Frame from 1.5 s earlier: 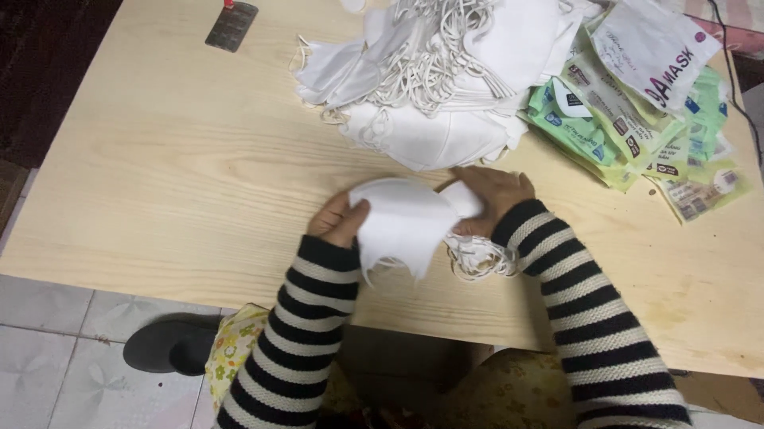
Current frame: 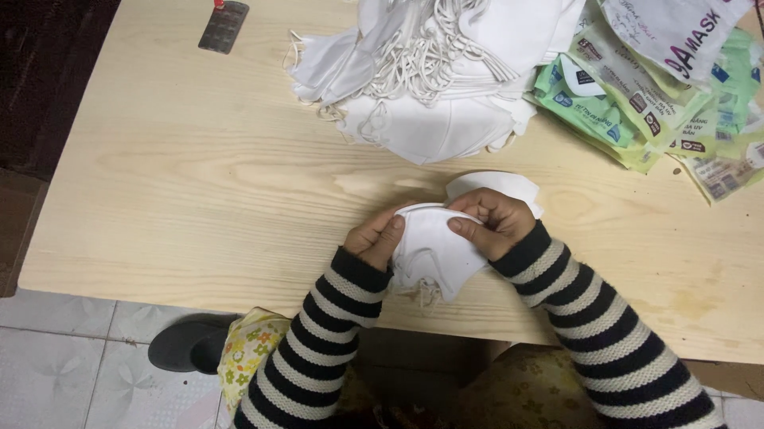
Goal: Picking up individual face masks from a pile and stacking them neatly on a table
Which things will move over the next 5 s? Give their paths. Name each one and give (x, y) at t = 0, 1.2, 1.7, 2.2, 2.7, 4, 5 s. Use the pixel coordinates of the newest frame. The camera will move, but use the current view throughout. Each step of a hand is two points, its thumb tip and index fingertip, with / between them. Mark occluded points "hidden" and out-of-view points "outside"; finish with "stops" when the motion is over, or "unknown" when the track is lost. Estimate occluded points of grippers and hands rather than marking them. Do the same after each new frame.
stack of white face masks: (430, 244) (421, 252) (428, 258) (427, 239) (404, 222) (427, 246) (413, 228)
left hand: (401, 216)/(414, 202) (397, 218)/(411, 216) (409, 228)/(422, 221) (403, 223)/(409, 206) (364, 205)/(362, 182) (403, 222)/(414, 206) (382, 212)/(380, 193)
right hand: (449, 224)/(451, 211) (433, 235)/(428, 228) (434, 231)/(436, 226) (452, 202)/(453, 197) (457, 223)/(474, 162) (439, 218)/(445, 213) (463, 226)/(471, 181)

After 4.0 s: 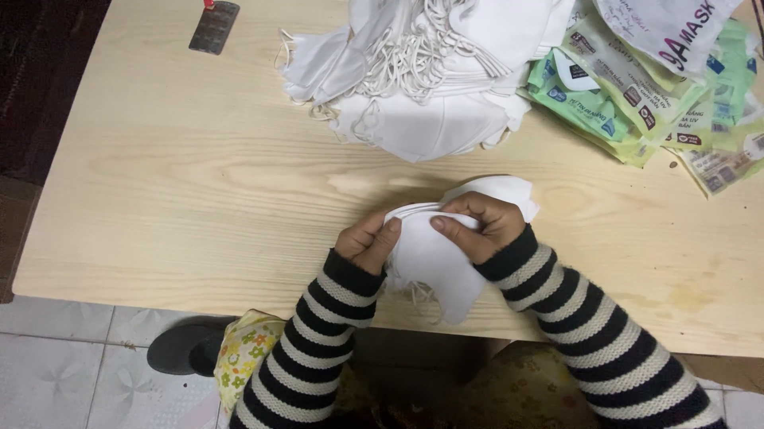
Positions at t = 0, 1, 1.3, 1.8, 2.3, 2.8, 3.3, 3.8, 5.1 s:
stack of white face masks: (420, 244) (407, 227) (395, 217) (406, 231) (428, 246) (413, 223) (416, 207) (425, 214) (402, 196)
white face mask: hidden hidden (480, 215) (449, 256) (433, 256) hidden hidden hidden hidden
left hand: (396, 221)/(407, 204) (375, 211)/(373, 192) (363, 205)/(363, 188) (394, 217)/(396, 196) (403, 227)/(408, 205) (388, 211)/(388, 191) (383, 191)/(371, 167) (375, 199)/(368, 170) (383, 203)/(394, 186)
right hand: (432, 216)/(438, 211) (458, 224)/(466, 178) (481, 190)/(491, 182) (452, 225)/(451, 215) (433, 224)/(434, 214) (455, 354)/(482, 352) (494, 309)/(501, 303) (509, 250)/(504, 238) (505, 195)/(511, 189)

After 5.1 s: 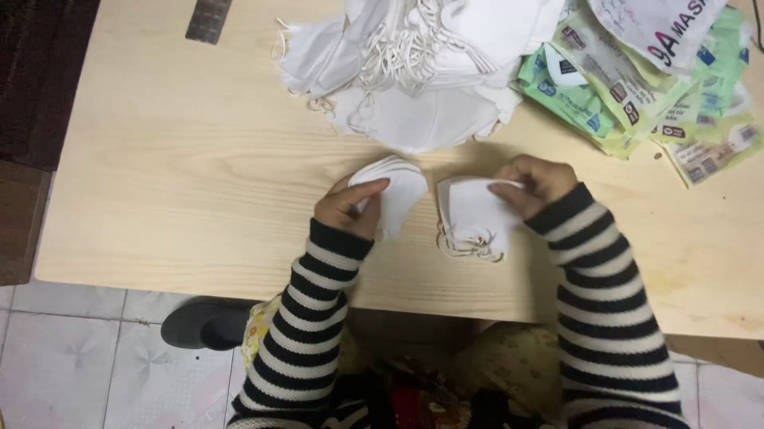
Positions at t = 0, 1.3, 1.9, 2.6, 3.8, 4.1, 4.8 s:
stack of white face masks: (394, 191) (392, 211) (392, 210) (412, 223) (409, 217) (398, 211) (407, 220)
white face mask: hidden hidden (475, 205) (431, 237) hidden hidden hidden
white face mask: hidden hidden hidden hidden hidden (481, 208) (444, 239)
left hand: (376, 196)/(386, 181) (368, 197)/(370, 187) (371, 191)/(372, 184) (398, 201)/(404, 195) (388, 202)/(391, 191) (382, 195)/(384, 185) (401, 205)/(405, 195)
right hand: (493, 187)/(499, 181) (462, 217)/(465, 170) (485, 180)/(491, 169) (438, 211)/(442, 200) (463, 206)/(471, 172) (490, 183)/(496, 172) (445, 211)/(451, 198)

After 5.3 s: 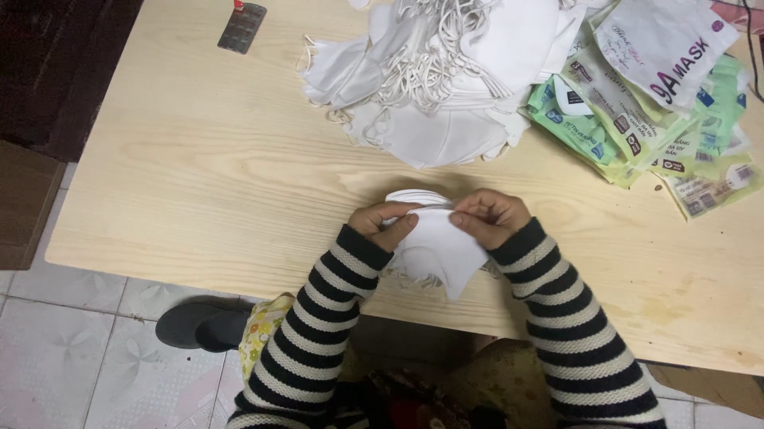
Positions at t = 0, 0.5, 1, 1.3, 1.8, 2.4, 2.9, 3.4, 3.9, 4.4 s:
stack of white face masks: (427, 234) (422, 226) (401, 214) (411, 220) (424, 233) (423, 226) (421, 225) (413, 217) (418, 223) (429, 236)
white face mask: hidden hidden (489, 231) (461, 255) (440, 252) hidden hidden hidden hidden hidden
white face mask: hidden hidden hidden hidden hidden hidden hidden (499, 225) (467, 253) (440, 253)
left hand: (418, 218)/(420, 205) (406, 212)/(408, 202) (385, 198)/(388, 188) (408, 211)/(411, 201) (417, 215)/(418, 204) (408, 214)/(410, 201) (404, 210)/(403, 195) (397, 205)/(397, 192) (411, 212)/(413, 199) (421, 219)/(422, 206)
right hand: (448, 218)/(453, 209) (469, 228)/(473, 191) (499, 204)/(506, 192) (461, 226)/(466, 214) (444, 221)/(451, 212) (463, 206)/(474, 184) (467, 225)/(467, 196) (509, 197)/(519, 192) (470, 228)/(474, 214) (443, 231)/(447, 217)

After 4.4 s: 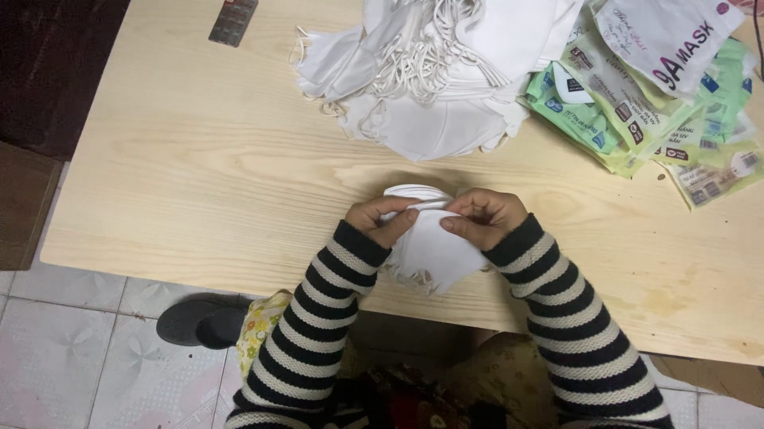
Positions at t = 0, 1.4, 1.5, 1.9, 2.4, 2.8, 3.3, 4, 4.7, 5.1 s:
stack of white face masks: (426, 231) (422, 222) (422, 221) (409, 209) (423, 225) (435, 235) (444, 227) (379, 187) (360, 163) (397, 197)
small bunch of white face masks: hidden hidden hidden hidden hidden hidden hidden (433, 229) (437, 217) (473, 212)
white face mask: hidden (483, 231) (485, 223) (501, 204) (452, 240) (450, 246) hidden hidden hidden hidden
left hand: (418, 214)/(419, 201) (408, 207)/(403, 194) (408, 206)/(403, 192) (395, 193)/(393, 182) (416, 206)/(412, 194) (433, 224)/(424, 203) (431, 218)/(426, 205) (340, 173)/(326, 148) (328, 175)/(319, 152) (378, 197)/(380, 184)
right hand: (440, 226)/(445, 211) (479, 205)/(482, 195) (490, 194)/(492, 188) (530, 166)/(539, 158) (455, 209)/(460, 198) (443, 213)/(447, 203) (491, 179)/(492, 179) (456, 199)/(464, 187) (446, 240)/(438, 219) (472, 200)/(478, 176)

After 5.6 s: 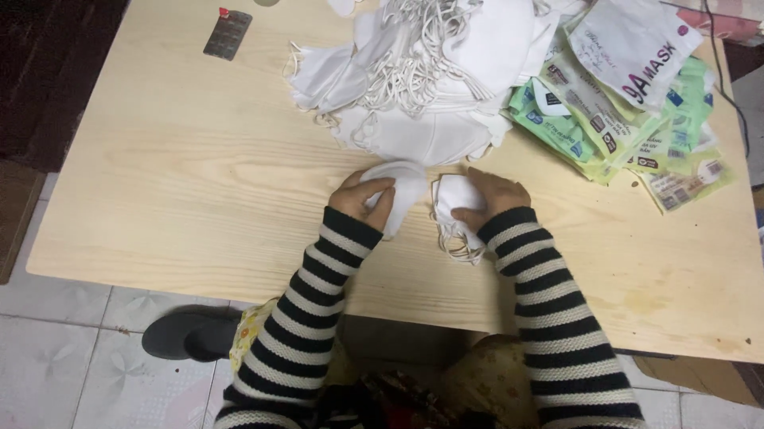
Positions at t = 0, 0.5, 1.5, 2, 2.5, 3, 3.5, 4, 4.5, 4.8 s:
stack of white face masks: (400, 193) (404, 208) (411, 215) (410, 215) (387, 190) (416, 224) (417, 216) (410, 213) stops
white face mask: hidden (455, 236) (417, 221) hidden hidden hidden hidden hidden hidden hidden
white face mask: hidden hidden hidden hidden (471, 234) (435, 241) (423, 224) hidden hidden hidden
left hand: (390, 190)/(395, 181) (403, 203)/(399, 193) (396, 198)/(397, 196) (395, 198)/(395, 195) (377, 187)/(382, 180) (405, 199)/(413, 199) (395, 198)/(399, 196) (390, 194)/(394, 193) stops
right hand: (452, 213)/(471, 169) (464, 217)/(466, 206) (456, 217)/(467, 170) (457, 220)/(476, 172) (471, 202)/(475, 194) (441, 203)/(445, 198) (448, 190)/(454, 185) (449, 219)/(464, 175) (452, 220)/(473, 171) (452, 219)/(473, 192)

